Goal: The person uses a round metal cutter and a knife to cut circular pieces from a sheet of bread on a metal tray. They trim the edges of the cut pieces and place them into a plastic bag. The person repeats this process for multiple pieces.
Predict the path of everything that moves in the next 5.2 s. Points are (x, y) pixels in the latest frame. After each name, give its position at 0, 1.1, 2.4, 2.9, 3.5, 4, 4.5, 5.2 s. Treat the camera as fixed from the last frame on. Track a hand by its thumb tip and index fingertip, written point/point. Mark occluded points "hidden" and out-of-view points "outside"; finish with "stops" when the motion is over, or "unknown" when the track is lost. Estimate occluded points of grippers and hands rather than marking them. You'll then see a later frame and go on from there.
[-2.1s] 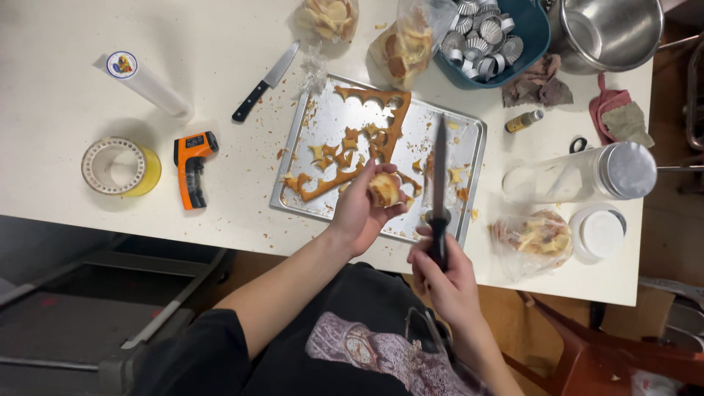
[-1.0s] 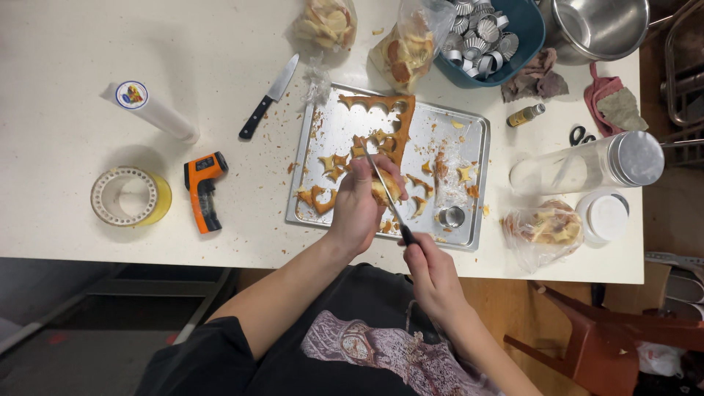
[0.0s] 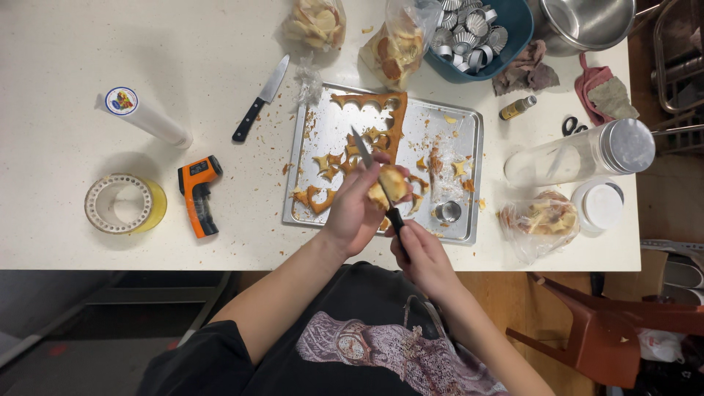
round bread piece with browned crust: (389, 185) (395, 167) (402, 193) (422, 132) outside hidden hidden hidden
clear plastic bag of browned bread rounds: (396, 48) (396, 48) (396, 48) (396, 48) (387, 30) (391, 42) stops
clear plastic bag of bread scraps: (539, 223) (539, 223) (539, 223) (539, 223) (539, 223) (539, 223) (539, 223) (577, 224)
left hand: (368, 165)/(387, 159) (365, 145)/(394, 142) (353, 198)/(350, 188) (399, 101)/(391, 89) outside outside (422, 39)/(423, 14) (562, 258)/(564, 249)
right hand: (405, 228)/(389, 237) (404, 173)/(405, 155) (404, 188)/(402, 183) (430, 120)/(424, 117) outside outside (548, 175)/(544, 169) (608, 233)/(610, 231)

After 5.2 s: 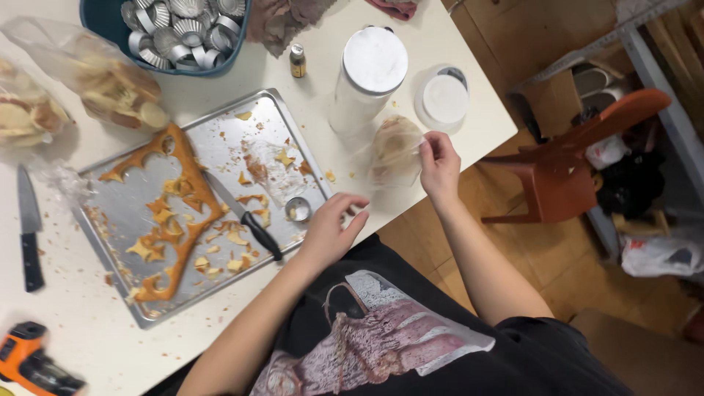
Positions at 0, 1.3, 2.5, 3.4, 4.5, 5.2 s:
clear plastic bag of bread scraps: (394, 154) (360, 198) (358, 200) (349, 204) stops
left hand: (366, 218)/(366, 206) (361, 209)/(352, 207) (359, 204)/(356, 198) (333, 222)/(329, 194) (346, 231)/(330, 199) (337, 228)/(341, 226)
right hand: (421, 147)/(422, 143) (360, 190)/(361, 193) (364, 189)/(366, 191) (369, 189)/(371, 188) (372, 198)/(375, 196) (361, 228)/(353, 226)

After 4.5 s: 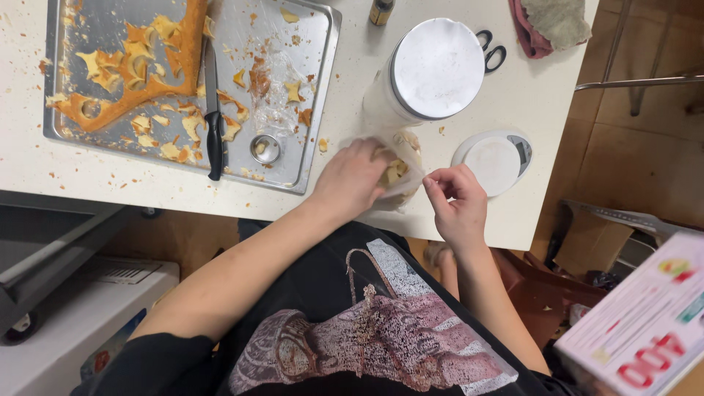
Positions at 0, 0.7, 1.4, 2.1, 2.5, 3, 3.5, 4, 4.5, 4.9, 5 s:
black-handled serrated knife: (212, 110) (212, 110) (212, 110) (212, 110) (212, 110) (225, 99) (233, 63) stops
round metal cutter: (265, 148) (265, 148) (265, 148) (265, 148) (265, 148) (265, 148) (265, 148) (273, 132) (280, 128) (224, 134) (191, 130)
thick yellow bread piece: hidden (386, 191) (390, 196) (341, 169) (192, 133) (205, 113) (174, 117) (203, 135) (191, 129) (185, 127) (182, 127)
left hand: (378, 192)/(387, 154) (376, 184)/(379, 185) (372, 184)/(373, 181) (318, 182)/(330, 153) (187, 145)/(191, 128) (196, 119)/(204, 113) (160, 122)/(175, 114) (191, 149)/(195, 126) (181, 143)/(182, 121) (179, 141)/(175, 114) (178, 141)/(174, 108)
right hand: (427, 181)/(430, 181) (404, 200)/(397, 193) (394, 200)/(394, 178) (381, 164)/(364, 154) (255, 169)/(260, 159) (237, 152)/(252, 128) (194, 153)/(204, 146) (273, 146)/(281, 126) (287, 148)/(297, 121) (229, 150)/(254, 116) (202, 152)/(215, 117)

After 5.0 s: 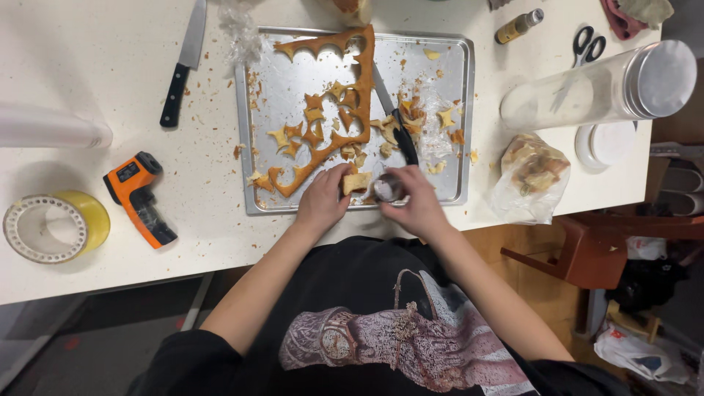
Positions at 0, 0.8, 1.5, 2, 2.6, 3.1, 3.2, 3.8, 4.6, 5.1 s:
round metal cutter: (387, 188) (355, 182) (351, 187) (366, 180) (410, 175) (417, 172) (412, 164) stops
thick yellow bread piece: (355, 183) (348, 180) (343, 185) (364, 181) (355, 173) (354, 173) (355, 174) (374, 185) (404, 201) (414, 184)
left hand: (350, 196)/(348, 167) (339, 188)/(339, 172) (345, 193)/(341, 176) (336, 182)/(333, 169) (358, 179)/(365, 165) (360, 180)/(366, 162) (361, 180)/(369, 167) (397, 206)/(421, 196) (390, 180)/(418, 173) (399, 175)/(421, 161)
right hand: (386, 205)/(392, 169) (356, 202)/(351, 167) (355, 202)/(347, 169) (359, 197)/(371, 166) (402, 198)/(405, 182) (413, 190)/(432, 164) (412, 188)/(437, 162) (383, 237)/(382, 149) (522, 200)/(510, 140) (423, 200)/(414, 181)

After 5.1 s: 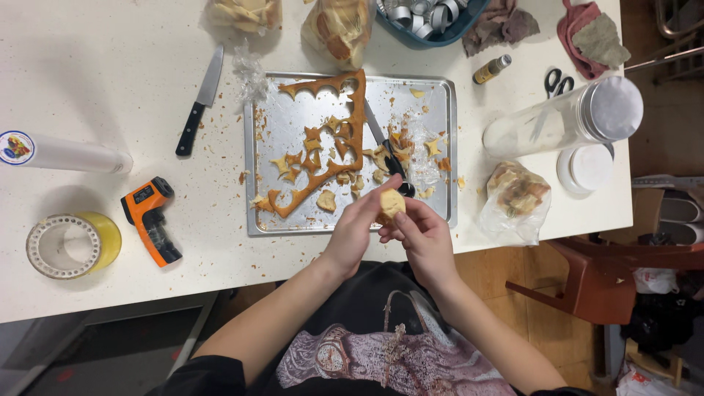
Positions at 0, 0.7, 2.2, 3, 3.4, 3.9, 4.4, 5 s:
thick yellow bread piece: (392, 204) (380, 149) hidden hidden hidden hidden hidden hidden
clear plastic bag of browned bread rounds: (338, 31) (338, 31) outside outside outside outside outside outside
left hand: (377, 195)/(398, 183) (361, 141)/(385, 129) outside outside outside (344, 18)/outside (347, 23)/outside (496, 191)/(492, 151)
right hand: (401, 217)/(393, 201) (385, 160)/(376, 149) outside outside outside outside (429, 31)/(427, 18) (539, 181)/(561, 166)

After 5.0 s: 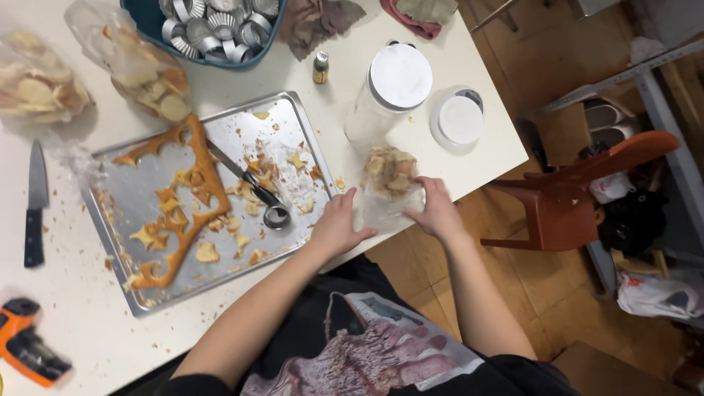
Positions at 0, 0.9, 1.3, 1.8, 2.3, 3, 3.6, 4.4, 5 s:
clear plastic bag of bread scraps: (389, 185) (367, 217) (353, 203) (349, 211) (346, 212) (345, 205) (344, 205) (347, 207) (350, 208)
left hand: (371, 228)/(354, 192) (360, 242)/(360, 261) (350, 247)/(352, 259) (329, 233)/(335, 245) (335, 243)/(340, 254) (328, 230)/(333, 240) (320, 238)/(318, 248) (327, 243)/(324, 256) (330, 245)/(326, 257)
right hand: (406, 203)/(419, 181) (370, 229)/(364, 228) (377, 225)/(360, 202) (351, 223)/(342, 206) (367, 217)/(350, 206) (342, 214)/(337, 208) (327, 222)/(320, 217) (338, 222)/(322, 202) (345, 235)/(325, 206)

